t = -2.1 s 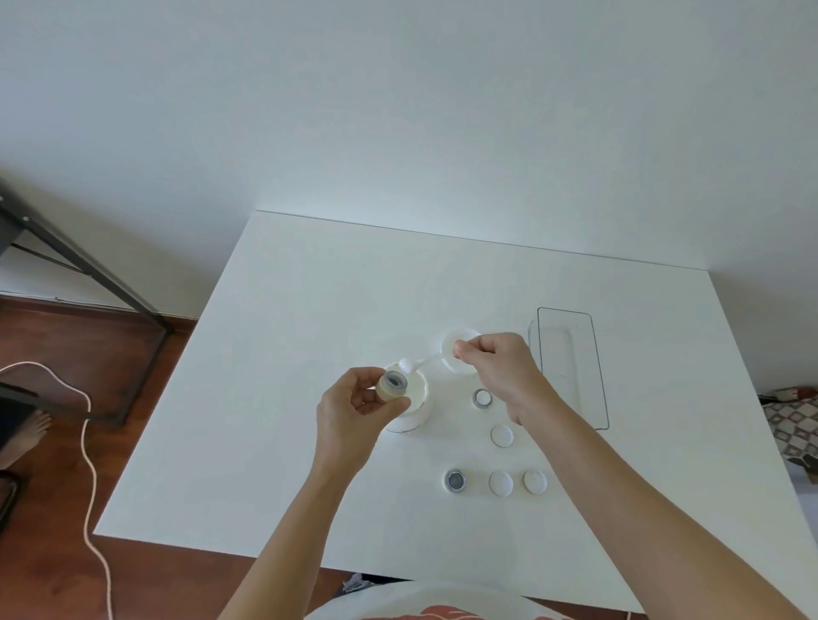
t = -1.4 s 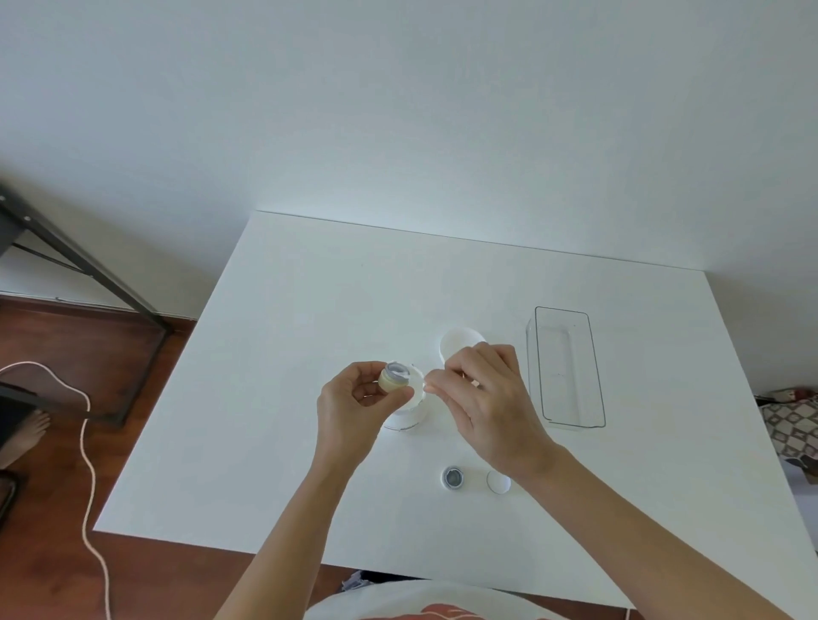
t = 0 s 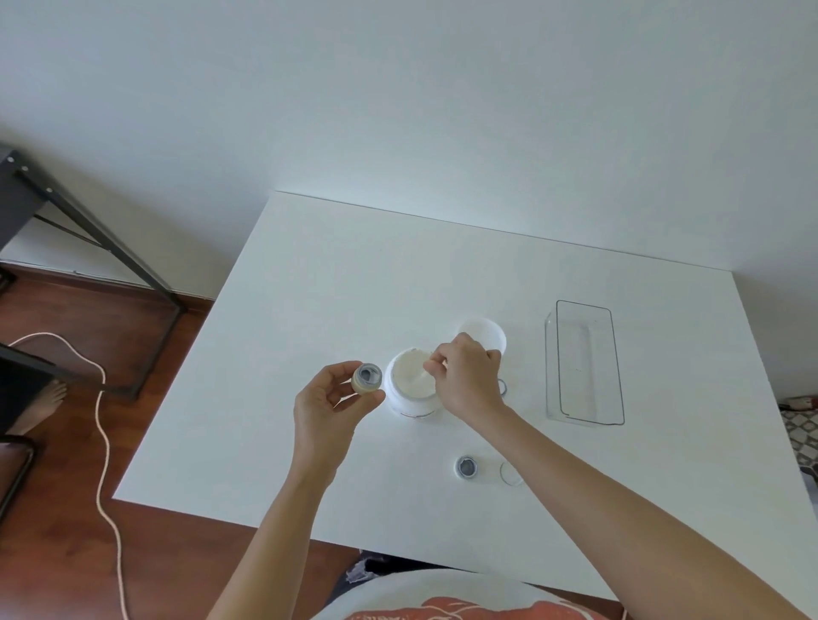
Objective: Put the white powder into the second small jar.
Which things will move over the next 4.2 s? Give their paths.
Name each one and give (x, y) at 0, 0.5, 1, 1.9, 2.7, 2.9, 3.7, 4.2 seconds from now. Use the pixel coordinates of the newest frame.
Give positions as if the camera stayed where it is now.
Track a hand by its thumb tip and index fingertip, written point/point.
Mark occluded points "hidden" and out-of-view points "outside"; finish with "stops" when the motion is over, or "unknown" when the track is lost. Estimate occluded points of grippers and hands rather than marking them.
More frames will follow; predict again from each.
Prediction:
small white plastic spoon: (421, 375) (447, 352) (440, 347) (463, 341) (436, 375) (448, 368) (444, 341) (442, 359)
small glass jar: (367, 378) (388, 371) (412, 364) (395, 362) (385, 368) (389, 369) (416, 357) (415, 349)
left hand: (378, 396)/(365, 372) (399, 390)/(388, 365) (422, 382)/(410, 358) (408, 380)/(393, 353) (398, 388)/(388, 359) (401, 387)/(390, 359) (426, 376)/(416, 348) (426, 368)/(415, 342)
right hand: (433, 355)/(434, 364) (474, 339)/(477, 360) (464, 332)/(460, 342) (488, 337)/(483, 345) (458, 353)/(461, 370) (475, 350)/(477, 370) (469, 323)/(465, 335) (487, 358)/(468, 358)

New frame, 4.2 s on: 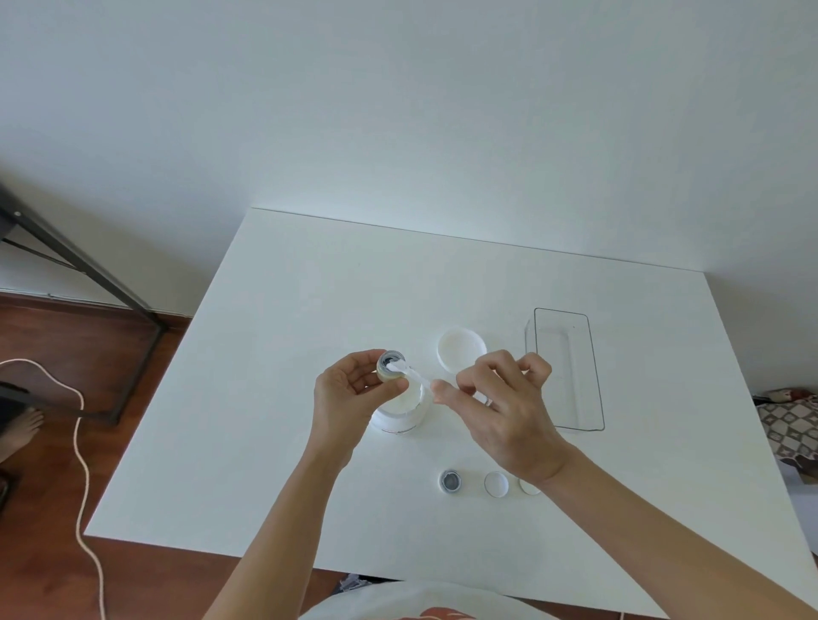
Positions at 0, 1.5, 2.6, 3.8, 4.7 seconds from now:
small white plastic spoon: (417, 376) (433, 366) (417, 378) (404, 390) (419, 347)
small glass jar: (391, 366) (368, 378) (389, 369) (363, 377) (389, 373)
left hand: (403, 384)/(391, 358) (381, 397)/(367, 371) (400, 388)/(392, 359) (375, 399)/(364, 368) (401, 392)/(392, 362)
right hand: (461, 372)/(442, 374) (454, 351)/(458, 366) (465, 373)/(441, 375) (407, 374)/(411, 381) (448, 326)/(445, 340)

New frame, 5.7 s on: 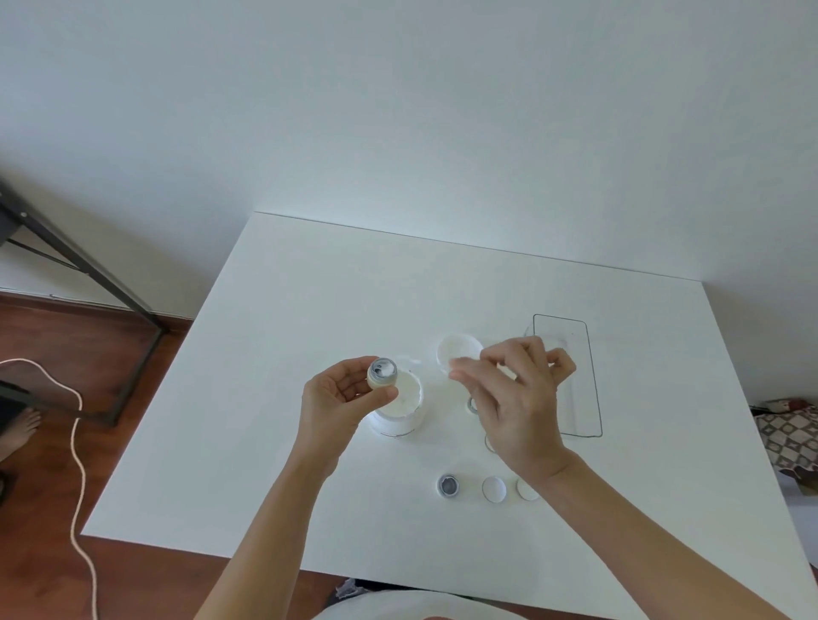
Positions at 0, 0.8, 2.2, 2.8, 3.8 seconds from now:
small white plastic spoon: (432, 366) (399, 389) (419, 372) (439, 367) (412, 397)
small glass jar: (382, 373) (354, 380) (392, 371) (386, 370) (365, 368)
left hand: (393, 393)/(383, 364) (365, 400)/(354, 372) (404, 390)/(397, 362) (396, 391)/(387, 362) (364, 383)/(364, 355)
right hand: (464, 355)/(455, 362) (401, 370)/(405, 377) (449, 362)/(443, 371) (471, 359)/(462, 368) (418, 373)/(420, 382)

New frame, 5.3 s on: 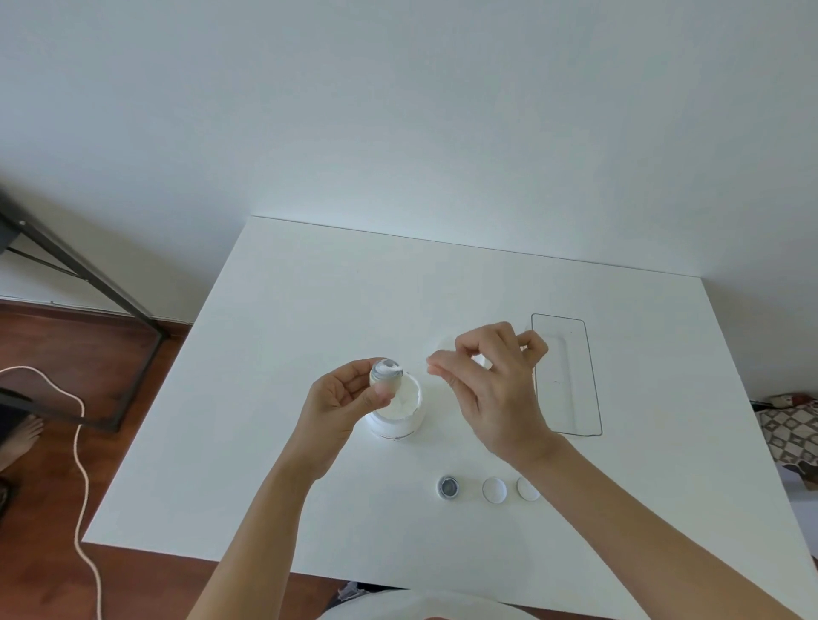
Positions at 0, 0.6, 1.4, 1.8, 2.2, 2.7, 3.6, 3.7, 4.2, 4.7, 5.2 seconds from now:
small white plastic spoon: (413, 368) (441, 351) (406, 398) (433, 377) (423, 351) (411, 365) (438, 364) (427, 368) (410, 367) (406, 374) (419, 364)
small glass jar: (386, 376) (377, 374) (357, 378) (362, 377) (382, 375) (386, 373) (366, 380) (363, 383) (370, 389) (375, 396) (375, 388)
left hand: (386, 381)/(395, 363) (378, 382)/(383, 359) (366, 398)/(363, 371) (368, 393)/(367, 367) (386, 389)/(387, 364) (389, 381)/(394, 360) (374, 399)/(369, 369) (369, 403)/(365, 373) (379, 408)/(372, 379) (380, 414)/(381, 377) (383, 410)/(378, 374)
right hand: (448, 351)/(439, 360) (472, 343)/(464, 349) (411, 376)/(413, 384) (454, 366)/(458, 384) (450, 337)/(449, 354) (442, 352)/(435, 361) (458, 358)/(457, 371) (448, 362)/(448, 375) (439, 348)/(442, 369) (430, 346)/(429, 361) (447, 339)/(446, 354)

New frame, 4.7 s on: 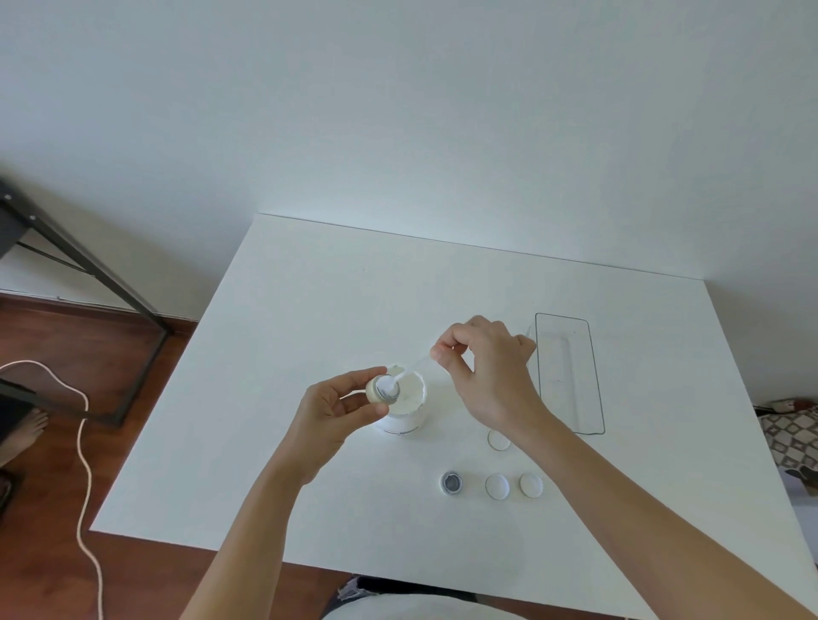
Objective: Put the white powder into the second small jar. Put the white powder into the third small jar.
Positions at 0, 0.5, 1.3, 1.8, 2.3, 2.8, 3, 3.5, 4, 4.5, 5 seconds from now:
small white plastic spoon: (413, 368) (426, 359) (425, 349) (422, 381) (448, 399) (452, 387) (498, 376) (576, 407) (570, 409) (540, 404) (486, 406)
small glass jar: (382, 390) (382, 382) (376, 366) (360, 374) (363, 374) (389, 387) (424, 401) (481, 437) (469, 430) stops
left hand: (386, 408)/(388, 371) (389, 403)/(385, 369) (393, 386)/(368, 361) (376, 392)/(358, 367) (377, 393)/(360, 370) (400, 407)/(384, 380) (434, 423)/(417, 392) (483, 457)/(474, 421) (471, 444)/(460, 412) (412, 463)/(440, 434) (453, 498)/(451, 465)
right hand: (437, 341)/(436, 355) (454, 335)/(453, 350) (452, 342)/(451, 364) (439, 378)/(437, 385) (496, 391)/(471, 400) (481, 377)/(478, 392) (526, 372)/(520, 382) (612, 417)/(606, 420) (606, 420)/(598, 422) (573, 420)/(568, 412) (513, 411)/(512, 411)

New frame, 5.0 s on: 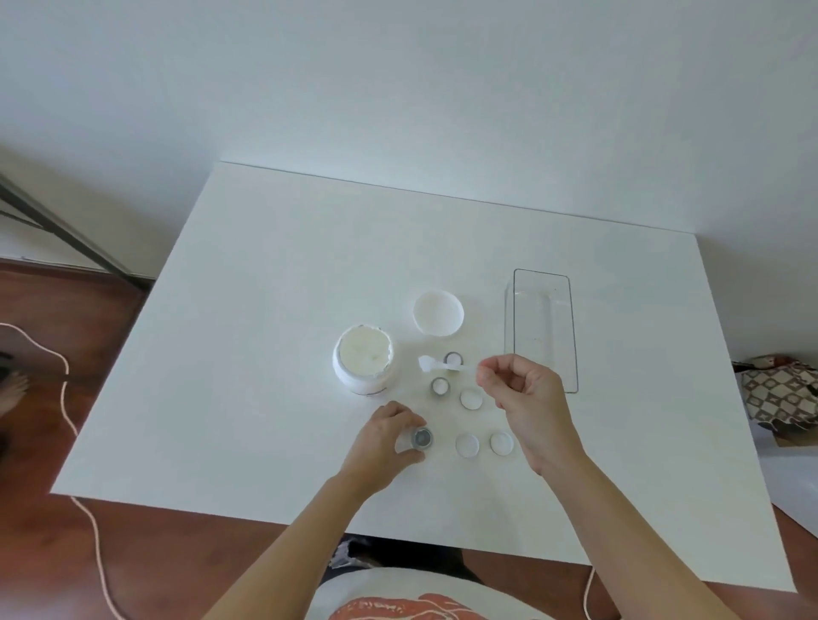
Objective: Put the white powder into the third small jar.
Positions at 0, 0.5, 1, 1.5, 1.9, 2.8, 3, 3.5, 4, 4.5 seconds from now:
small white plastic spoon: (451, 367) (384, 347) (377, 346) (371, 346) (386, 320) (361, 335) (366, 331) (368, 327) (375, 324) (386, 355)
small glass jar: (421, 438) (361, 429) (326, 409) (318, 392) (343, 360) (354, 339) (352, 333) (346, 329) (329, 339) (323, 341)
left hand: (423, 457)/(422, 425) (374, 449)/(361, 428) (339, 427)/(325, 409) (335, 410)/(318, 394) (358, 376)/(337, 364) (370, 356)/(351, 342) (371, 349)/(348, 336) (362, 347)/(342, 331) (345, 357)/(326, 341) (339, 358)/(319, 344)
right hand: (480, 372)/(478, 372) (396, 330)/(397, 333) (363, 322)/(377, 327) (397, 317)/(409, 337) (420, 298)/(430, 323) (372, 330)/(382, 336) (380, 328)/(382, 332) (390, 321)/(390, 324) (379, 300)/(391, 311) (405, 332)/(426, 355)

